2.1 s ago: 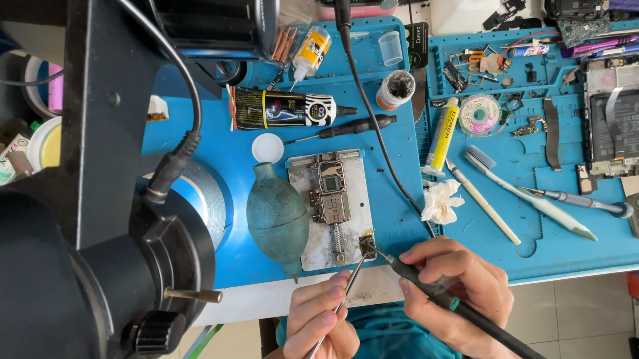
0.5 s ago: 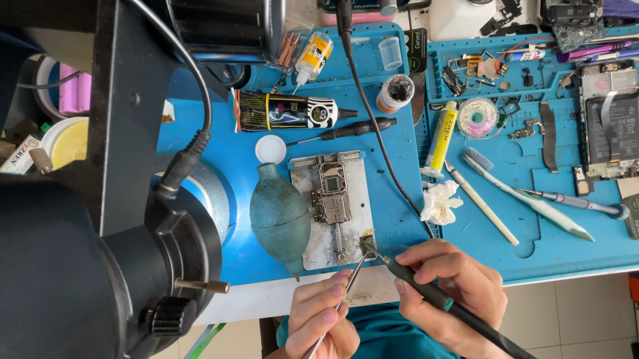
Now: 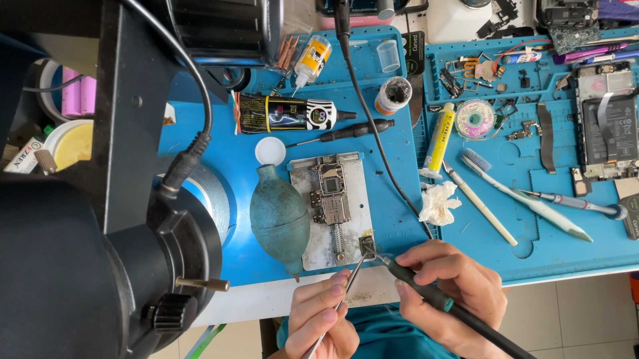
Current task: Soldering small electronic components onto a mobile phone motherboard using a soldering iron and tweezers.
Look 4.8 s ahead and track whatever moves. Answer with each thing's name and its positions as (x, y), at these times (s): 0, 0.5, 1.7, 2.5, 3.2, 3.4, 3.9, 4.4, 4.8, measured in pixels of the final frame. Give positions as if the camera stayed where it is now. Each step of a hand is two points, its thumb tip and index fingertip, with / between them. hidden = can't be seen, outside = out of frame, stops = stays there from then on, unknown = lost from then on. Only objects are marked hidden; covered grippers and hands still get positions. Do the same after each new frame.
soldering iron with green and black handle: (445, 304) (449, 303) (445, 304) (472, 256) (455, 293) (456, 291) stops
right hand: (396, 284)/(417, 283) (397, 283)/(420, 282) (397, 286)/(416, 284) (423, 263)/(435, 248) (414, 295)/(413, 285) (414, 294)/(415, 286) (413, 293)/(414, 293) (412, 288)/(412, 289) (410, 288)/(413, 287)

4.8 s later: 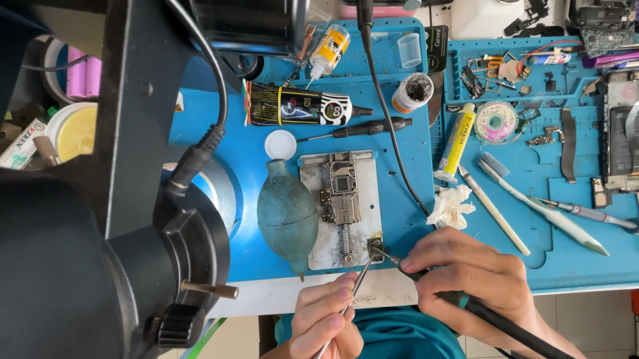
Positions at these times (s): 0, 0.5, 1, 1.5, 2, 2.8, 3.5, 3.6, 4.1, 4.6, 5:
soldering iron with green and black handle: (461, 300) (463, 302) (461, 297) (462, 302) (462, 302) (475, 287) (468, 286) stops
right hand: (416, 297)/(418, 296) (418, 297)/(420, 299) (415, 291)/(417, 293) (417, 298)/(417, 298) (413, 296)/(415, 297) (418, 278)/(438, 268) stops

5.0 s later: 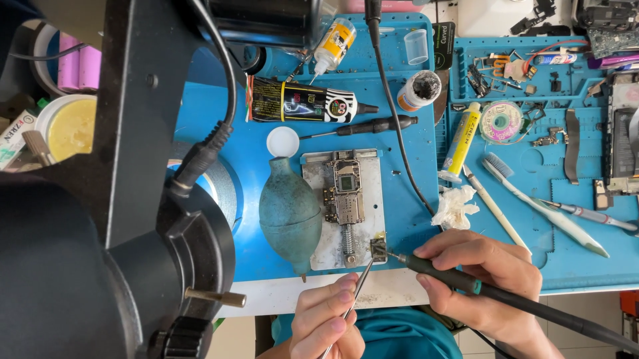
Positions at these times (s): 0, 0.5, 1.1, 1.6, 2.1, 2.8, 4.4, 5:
soldering iron with green and black handle: (475, 286) (497, 282) (531, 295) (565, 329) (478, 326) (452, 318) outside outside
metal tweezers: (347, 313) (341, 311) (336, 326) outside (371, 317) (362, 318) (275, 330) (275, 354)
left hand: (348, 309)/(338, 317) (341, 315)/(327, 319) (334, 340)/(315, 332) (383, 324)/(385, 325) (393, 304)/(380, 267) (402, 315)/(369, 258) (249, 345)/(255, 318) (288, 356)/(282, 324)
right hand: (420, 280)/(440, 268) (441, 271)/(462, 260) (479, 270)/(503, 267) (520, 313)/(495, 287) (432, 306)/(434, 300) (412, 295)/(415, 295) outside (620, 23)/outside

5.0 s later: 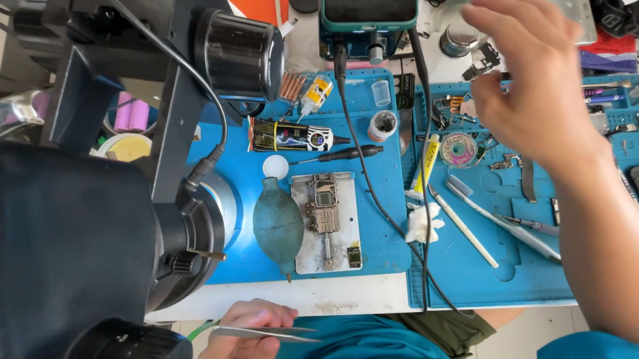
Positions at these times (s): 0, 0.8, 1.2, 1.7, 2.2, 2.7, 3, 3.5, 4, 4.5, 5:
soldering iron with green and black handle: (413, 38) (413, 38) (413, 38) (431, 0) (420, 29) stops
metal tweezers: (264, 332) (326, 314) (321, 310) (315, 309) (313, 305) (301, 316) (333, 318) stops
left hand: (275, 336)/(270, 307) (344, 304)/(350, 299) (340, 301)/(344, 295) (334, 300)/(337, 294) (332, 297)/(335, 294) (327, 296)/(329, 291) (352, 295)/(346, 270) stops
right hand: (498, 75)/(467, 13) (475, 152)/(467, 152) (465, 123)/(434, 97) (478, 31)/(449, 27) (467, 65)/(433, 57) (408, 202)/(411, 207) (361, 253)/(362, 249) (351, 271)/(368, 258) (352, 270)/(366, 259) (358, 271)/(369, 268) (356, 262)/(376, 273)

